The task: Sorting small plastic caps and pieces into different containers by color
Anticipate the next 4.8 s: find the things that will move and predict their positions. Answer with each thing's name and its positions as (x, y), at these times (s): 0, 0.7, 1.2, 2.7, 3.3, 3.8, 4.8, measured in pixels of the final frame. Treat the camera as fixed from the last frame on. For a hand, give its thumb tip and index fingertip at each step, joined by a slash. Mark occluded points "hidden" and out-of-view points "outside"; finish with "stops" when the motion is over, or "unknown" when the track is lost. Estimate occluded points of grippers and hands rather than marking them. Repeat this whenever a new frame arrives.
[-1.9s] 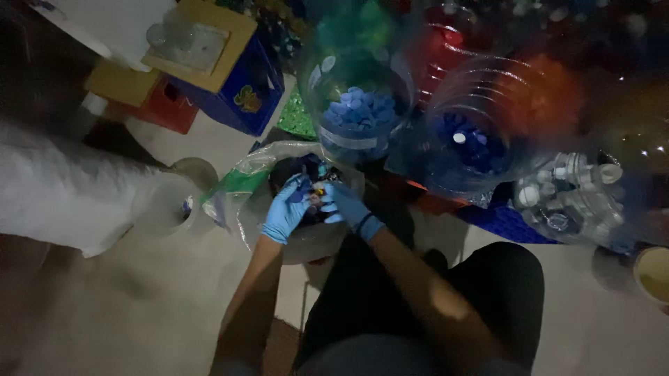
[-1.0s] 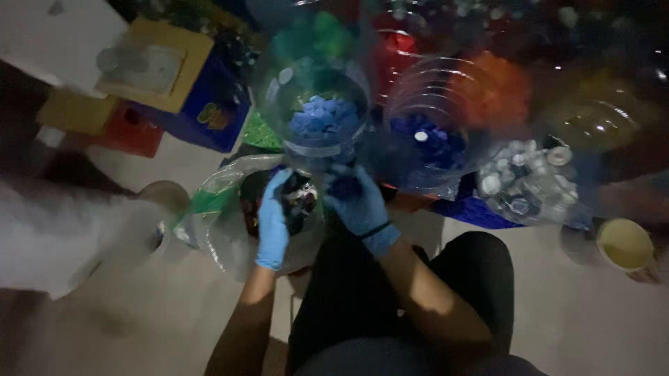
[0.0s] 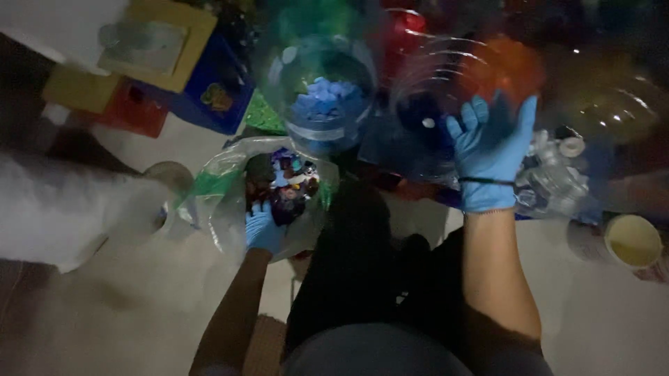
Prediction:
left hand: (286, 221)/(267, 201) (311, 199)/(309, 195) (304, 186)/(302, 191) (264, 180)/(270, 175) (290, 198)/(292, 176) (267, 194)/(268, 187) (277, 191)/(274, 190)
right hand: (541, 99)/(502, 88) (386, 173)/(377, 153) (394, 178)/(382, 160) (293, 167)/(298, 150) (313, 104)/(320, 74) (303, 178)/(304, 160) (311, 177)/(317, 165)

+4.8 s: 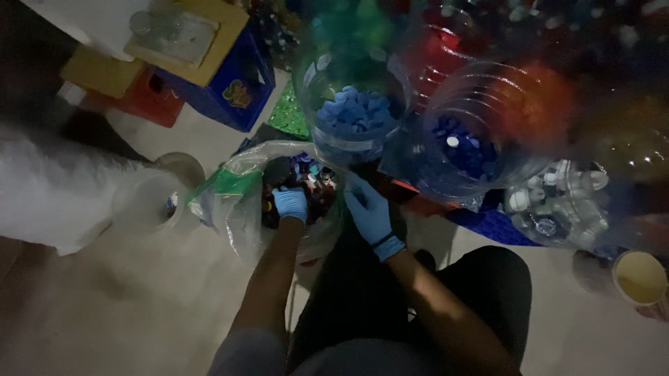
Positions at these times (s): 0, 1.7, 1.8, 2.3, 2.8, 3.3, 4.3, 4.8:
green bottle cap: hidden hidden hidden hidden (324, 180) (314, 180) (288, 179) (281, 174)
left hand: (297, 195)/(293, 193) (313, 197)/(309, 193) (311, 196)/(307, 193) (314, 194)/(314, 187) (316, 182)/(321, 178) (331, 170)/(327, 165) (278, 181)/(290, 172) (274, 176)/(274, 169)
right hand: (345, 190)/(350, 178) (356, 196)/(361, 183) (356, 196)/(361, 183) (357, 196)/(362, 183) (334, 202)/(342, 181) (326, 199)/(334, 170) (382, 108)/(386, 103) (378, 129)/(385, 111)

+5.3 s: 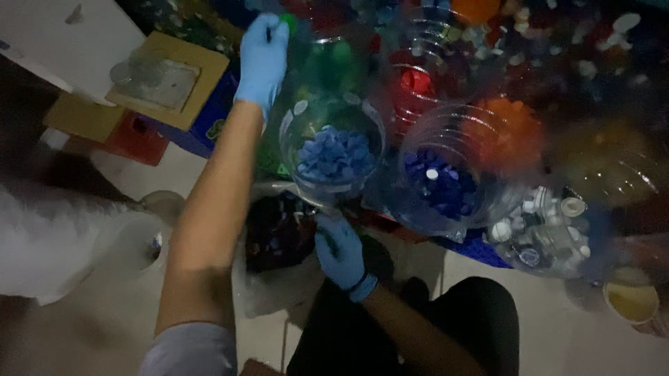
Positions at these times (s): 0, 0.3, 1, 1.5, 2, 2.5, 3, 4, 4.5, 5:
left hand: (283, 29)/(283, 26) outside/(291, 0) (239, 116)/(242, 112) (283, 225)/(287, 214) (282, 221)/(281, 223) (280, 251)/(282, 247) (291, 229)/(292, 222) (296, 205)/(293, 203) (297, 206)/(295, 204) (282, 204)/(283, 203)
right hand: (319, 238)/(318, 220) (318, 239)/(319, 222) (312, 230)/(312, 218) (308, 238)/(309, 222) (319, 245)/(324, 227) (278, 269)/(283, 234) (325, 156)/(326, 146) (338, 244)/(338, 224) (345, 251)/(348, 233) (342, 258)/(343, 236)

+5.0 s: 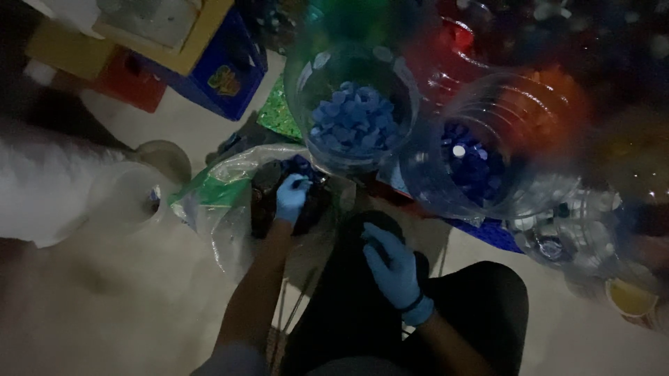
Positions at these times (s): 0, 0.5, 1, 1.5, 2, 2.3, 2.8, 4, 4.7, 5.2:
teal bottle cap: (297, 185) (288, 109) outside hidden hidden hidden hidden hidden hidden hidden
left hand: (296, 177)/(297, 176) (290, 121)/(280, 110) outside (304, 12)/outside (293, 220)/(290, 207) (292, 218)/(290, 217) (299, 218)/(294, 219) (293, 236)/(287, 223) (293, 224)/(288, 225) (293, 219)/(292, 223)
right hand: (366, 251)/(369, 227) (283, 237)/(281, 218) (293, 230)/(289, 229) (313, 204)/(317, 195) (307, 223)/(307, 215) (312, 232)/(309, 211) (315, 229)/(306, 211) (330, 188)/(333, 167) (311, 203)/(307, 184) (314, 218)/(306, 209)

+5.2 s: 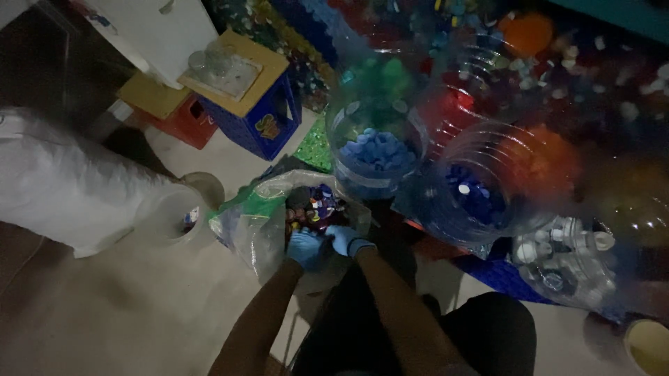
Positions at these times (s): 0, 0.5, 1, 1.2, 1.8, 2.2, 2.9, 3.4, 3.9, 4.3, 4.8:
left hand: (314, 233)/(312, 238) (310, 236)/(305, 233) (322, 262)/(323, 247) (327, 264)/(326, 246) (329, 259)/(326, 247) (315, 266)/(318, 256) (309, 237)/(306, 221) (315, 229)/(313, 214) (318, 249)/(316, 252) (318, 249)/(315, 251) (317, 234)/(316, 226)
right hand: (330, 240)/(323, 232) (322, 233)/(323, 229) (322, 232)/(320, 223) (322, 229)/(321, 218) (431, 230)/(438, 203) (507, 217)/(527, 191) (506, 219)/(526, 199) (334, 237)/(336, 217) (346, 227)/(345, 218) (344, 227)/(343, 220) (332, 230)/(333, 221)

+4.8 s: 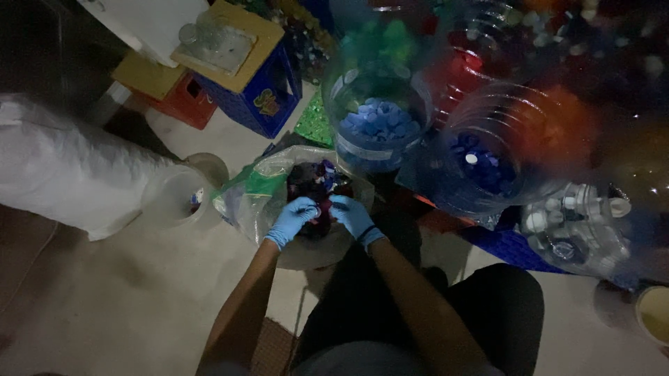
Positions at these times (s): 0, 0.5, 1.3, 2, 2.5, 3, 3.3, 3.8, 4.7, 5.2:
brown bottle cap: hidden hidden hidden (316, 209) (298, 195) hidden hidden hidden hidden hidden
left hand: (316, 209)/(315, 202) (320, 207)/(317, 198) (317, 206)/(315, 200) (309, 210)/(307, 202) (304, 193)/(294, 179) (316, 240)/(316, 216) (321, 235)/(311, 227) (328, 227)/(322, 227) (313, 206)/(305, 192) (322, 205)/(312, 191)
right hand: (331, 206)/(332, 197) (323, 207)/(319, 198) (318, 212)/(320, 196) (338, 172)/(343, 170) (350, 150)/(355, 126) (343, 204)/(341, 187) (343, 206)/(342, 189) (344, 199)/(344, 186) (333, 194)/(331, 194) (313, 206)/(317, 198)

